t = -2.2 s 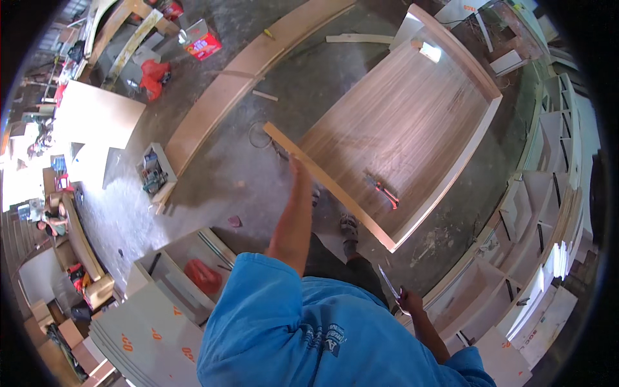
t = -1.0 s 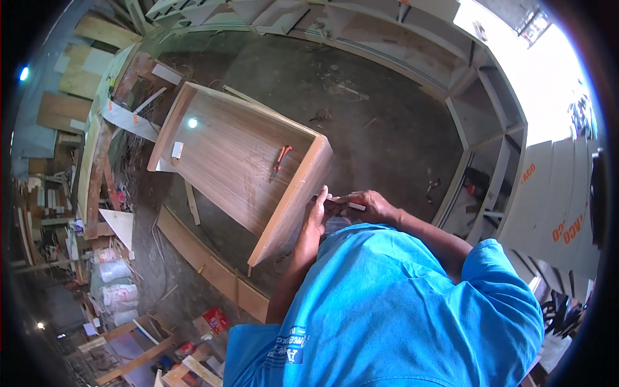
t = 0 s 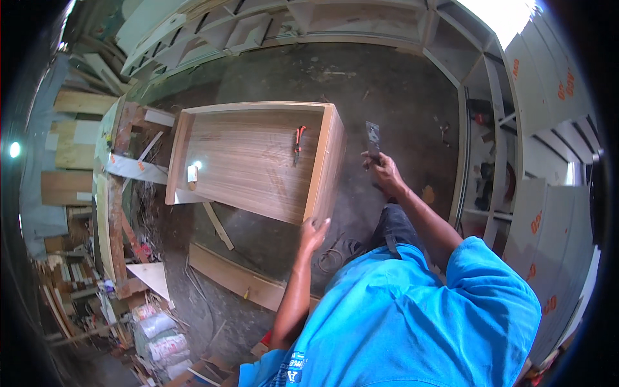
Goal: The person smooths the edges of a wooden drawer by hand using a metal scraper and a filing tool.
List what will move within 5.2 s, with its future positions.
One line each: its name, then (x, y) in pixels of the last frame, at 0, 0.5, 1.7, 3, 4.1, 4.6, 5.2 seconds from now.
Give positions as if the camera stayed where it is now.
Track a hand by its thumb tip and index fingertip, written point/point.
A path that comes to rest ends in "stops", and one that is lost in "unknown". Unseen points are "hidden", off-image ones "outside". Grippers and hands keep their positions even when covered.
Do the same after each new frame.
flat metal scraper blade with red end: (375, 155) (352, 126) (335, 133) (307, 258) (338, 113) (341, 121) (335, 165)
left hand: (329, 221)/(316, 217) (296, 202)/(279, 192) (299, 205)/(281, 178) (301, 196)/(282, 169) (298, 205)/(282, 176) stops
right hand: (366, 159)/(362, 157) (352, 131)/(351, 129) (334, 135)/(332, 131) (307, 263)/(308, 259) (337, 117)/(337, 114) (340, 127)/(340, 123) (331, 165)/(332, 162)

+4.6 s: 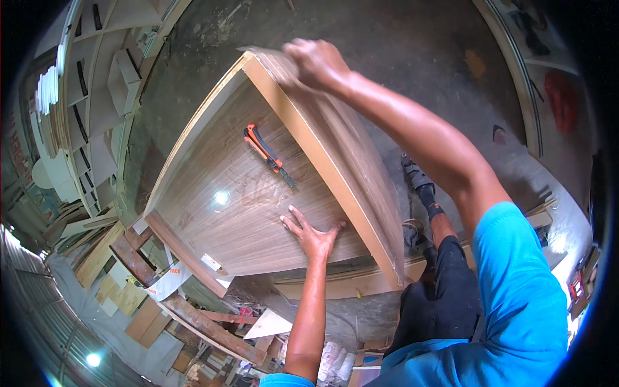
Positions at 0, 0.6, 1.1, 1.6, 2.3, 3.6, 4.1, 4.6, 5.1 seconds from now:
flat metal scraper blade with red end: (288, 56) (350, 135) (369, 207) (393, 270) (433, 192) (268, 47) (273, 57) (295, 78) (374, 224)
left hand: (343, 226)/(288, 209) (338, 223)/(283, 208) (337, 216)/(281, 202) (330, 208)/(274, 194) (316, 202)/(274, 198) (300, 204)/(273, 211) unknown
right hand: (298, 65)/(290, 61) (344, 141)/(341, 136) (374, 208)/(365, 204) (399, 274)/(398, 271) (431, 200)/(423, 200) (276, 48)/(260, 45) (283, 58)/(276, 54) (300, 83)/(287, 79) (379, 224)/(378, 221)

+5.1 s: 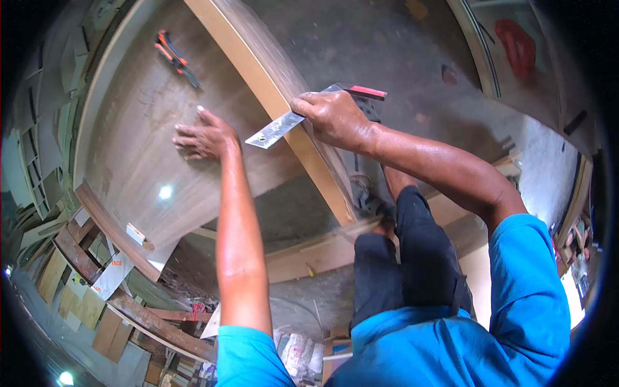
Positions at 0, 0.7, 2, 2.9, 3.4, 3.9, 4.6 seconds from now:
flat metal scraper blade with red end: (298, 115) (369, 231) (421, 168) (320, 214) (330, 228) (322, 228) (368, 144)
left hand: (202, 107)/(175, 129) (204, 113)/(174, 124) (360, 249)/(360, 234) (200, 11)/(197, 34) (202, 10)/(202, 32) (196, 15)/(196, 34) (198, 14)/(199, 36)
right hand: (304, 116)/(302, 110) (373, 234)/(370, 230) (409, 167)/(404, 171) (326, 186)/(320, 201) (332, 194)/(324, 208) (322, 192)/(314, 205) (363, 115)/(355, 133)

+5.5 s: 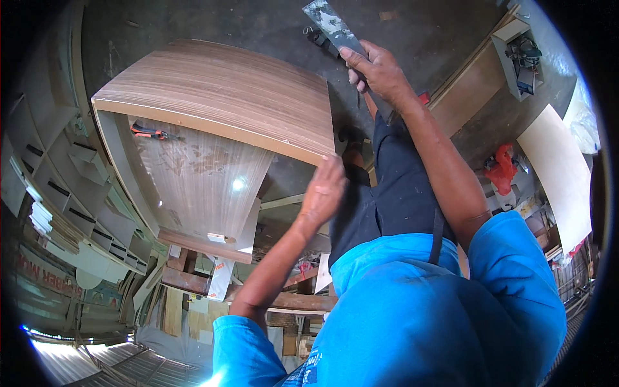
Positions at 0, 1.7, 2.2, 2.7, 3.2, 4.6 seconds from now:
flat metal scraper blade with red end: (360, 56) (141, 10) (82, 87) (105, 81) (106, 84) (281, 152)
left hand: (338, 186)/(343, 167) (302, 127)/(291, 140) (341, 143)/(342, 147) (333, 150)/(340, 151) (390, 138)/(396, 132) (446, 131)/(448, 121)
right hand: (341, 50)/(344, 61) (148, 22)/(149, 13) (95, 91)/(98, 89) (115, 87)/(118, 84) (119, 87)/(123, 85) (309, 155)/(304, 148)

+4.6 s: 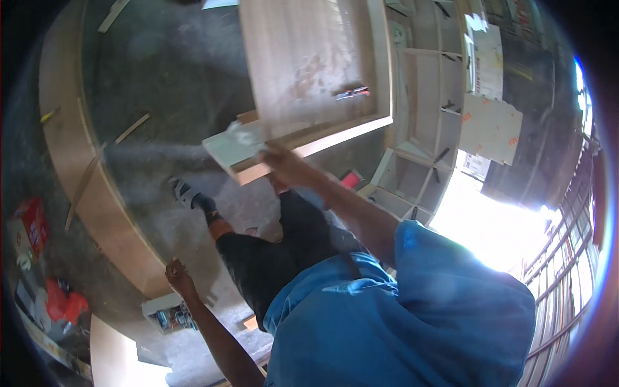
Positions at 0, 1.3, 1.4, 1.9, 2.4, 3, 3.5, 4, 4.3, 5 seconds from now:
flat metal scraper blade with red end: (279, 161) (372, 137) (376, 134) (363, 137) (337, 146) (328, 147) (277, 181) (400, 124) (394, 132) (391, 134)
left hand: (174, 263)/(175, 264) (190, 247)/(188, 251) (191, 250)/(190, 252) (195, 257)/(194, 259) (191, 266)/(193, 268) (183, 285)/(186, 285) (185, 235)/(181, 236) (246, 182)/(235, 171) (241, 182)/(229, 175) (239, 181)/(227, 178)
right hand: (258, 173)/(256, 166) (362, 126)/(370, 136) (363, 125)/(371, 136) (354, 134)/(356, 129) (321, 140)/(331, 145) (301, 149)/(316, 156) (253, 175)/(259, 183) (390, 118)/(389, 117) (382, 126)/(379, 124) (382, 125)/(379, 119)

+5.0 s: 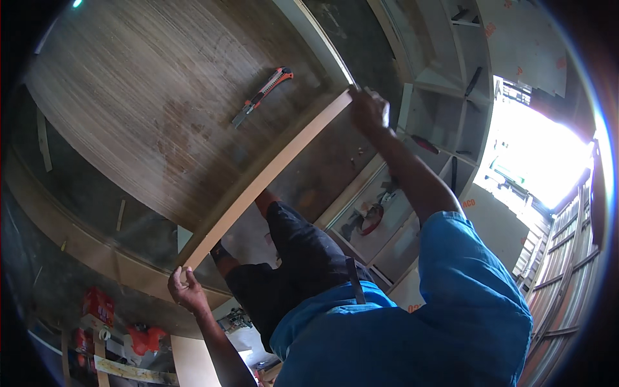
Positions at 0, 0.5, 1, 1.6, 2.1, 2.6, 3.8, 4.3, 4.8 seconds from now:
flat metal scraper blade with red end: (372, 108) (360, 115) (306, 163) (210, 260) (238, 214) (231, 220) (376, 110) (365, 93) (349, 113)
left hand: (187, 269)/(178, 269) (190, 270)/(180, 268) (181, 294)/(172, 293) (191, 334)/(189, 334) (197, 326)/(195, 326) (191, 322)/(189, 321) (278, 191)/(253, 173) (234, 224)/(215, 215) (226, 229)/(212, 222)
right hand: (352, 101)/(346, 92) (340, 101)/(337, 96) (286, 158)/(285, 146) (191, 264)/(192, 254) (224, 222)/(222, 205) (209, 223)/(222, 224) (350, 101)/(360, 101) (328, 102)/(346, 103) (318, 121)/(327, 119)

